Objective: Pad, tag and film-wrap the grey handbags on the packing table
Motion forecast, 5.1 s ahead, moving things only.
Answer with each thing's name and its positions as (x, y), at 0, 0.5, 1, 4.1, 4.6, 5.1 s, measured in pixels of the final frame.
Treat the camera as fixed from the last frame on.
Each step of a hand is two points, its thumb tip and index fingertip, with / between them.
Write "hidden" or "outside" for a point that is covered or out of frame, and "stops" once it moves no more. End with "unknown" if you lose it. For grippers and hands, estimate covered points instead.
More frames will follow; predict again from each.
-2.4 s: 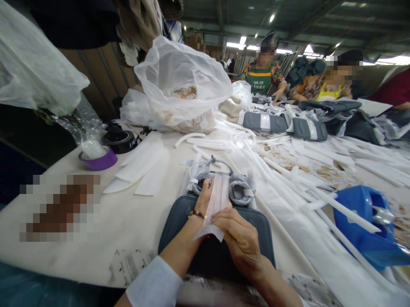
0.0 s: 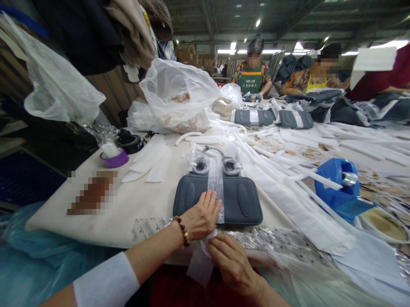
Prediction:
translucent white wrapping strip: (214, 200) (215, 201) (217, 193) (217, 190) (219, 190) (217, 186)
left hand: (214, 220)/(219, 203) (220, 223)/(221, 205) (210, 227)/(220, 214) (215, 202)/(220, 191) (219, 205)/(220, 191) (217, 204)/(220, 192)
right hand: (216, 258)/(204, 251) (223, 259)/(208, 254) (228, 206)/(222, 210) unknown

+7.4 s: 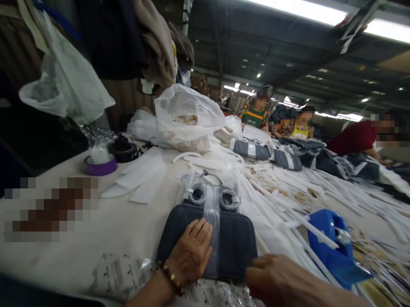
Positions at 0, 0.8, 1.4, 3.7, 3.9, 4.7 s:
translucent white wrapping strip: (212, 226) (215, 227) (213, 223) (214, 215) stops
curved white foam tube: (185, 153) (185, 153) (185, 153) (190, 151) (191, 151) (204, 156)
left hand: (213, 246)/(216, 229) (214, 247)/(215, 229) (198, 231)/(203, 234) (181, 160)/(178, 157) (183, 159)/(180, 156) (181, 170)/(181, 167)
right hand: (257, 285)/(261, 300) (212, 196)/(211, 190) (217, 259)/(204, 252) unknown

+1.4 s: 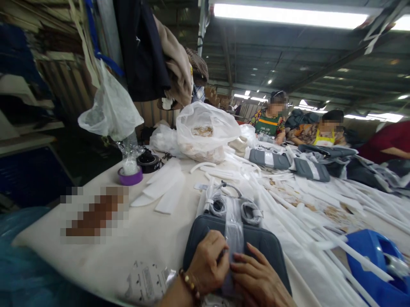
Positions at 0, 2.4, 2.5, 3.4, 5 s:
translucent white wrapping strip: (234, 237) (233, 228) stops
curved white foam tube: (201, 165) (207, 160) (208, 160) (225, 167) (365, 279)
left hand: (221, 245)/(226, 249) (197, 170)/(194, 167) (198, 168)/(196, 165) (200, 181)/(199, 177) (263, 252)/(277, 251)

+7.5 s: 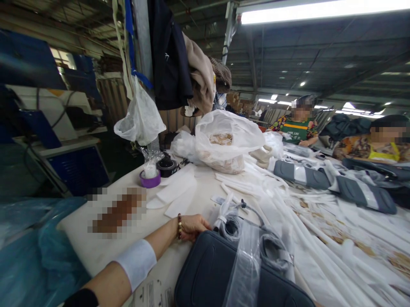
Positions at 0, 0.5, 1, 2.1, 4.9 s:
grey handbag: (242, 273) (243, 273) (236, 286) (215, 239) (211, 239)
translucent white wrapping strip: (245, 269) (246, 268) (240, 281) (235, 244) hidden
left hand: (214, 239)/(212, 240) (216, 240)/(212, 247) (213, 257)/(210, 257) unknown

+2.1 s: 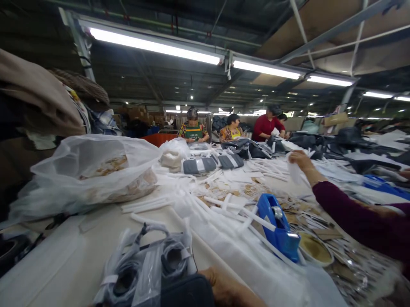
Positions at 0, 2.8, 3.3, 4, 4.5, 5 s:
brown hang tag with string: hidden (204, 197) (225, 179) (245, 243) outside outside
right hand: outside (199, 193)/(201, 191) (220, 172)/(219, 173) (252, 197)/(244, 193) (254, 248)/(244, 246) (261, 282)/(250, 281)

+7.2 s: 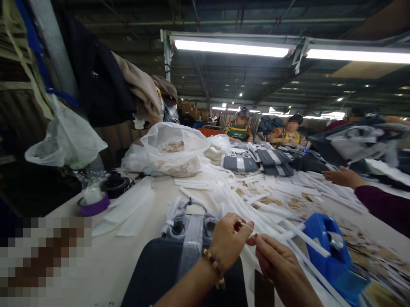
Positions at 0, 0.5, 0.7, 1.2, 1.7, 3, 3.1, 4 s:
grey handbag: (184, 263) (191, 251) (191, 251) (197, 236) (193, 251) stops
brown hang tag with string: (263, 287) hidden hidden hidden hidden (206, 225) (206, 224) (206, 216)
left hand: (249, 223)/(247, 228) (206, 210)/(205, 206) (198, 209)/(202, 208) (197, 207)/(201, 212) (204, 204)/(203, 210) (206, 214)/(208, 203) (206, 213)/(209, 204) (200, 211)/(205, 199)
right hand: (256, 236)/(247, 249) (213, 192)/(212, 197) (206, 207)/(204, 210) (211, 207)/(206, 206) (208, 201)/(207, 204) (207, 216)/(198, 216) (207, 219)/(197, 213) (207, 211)/(205, 216)

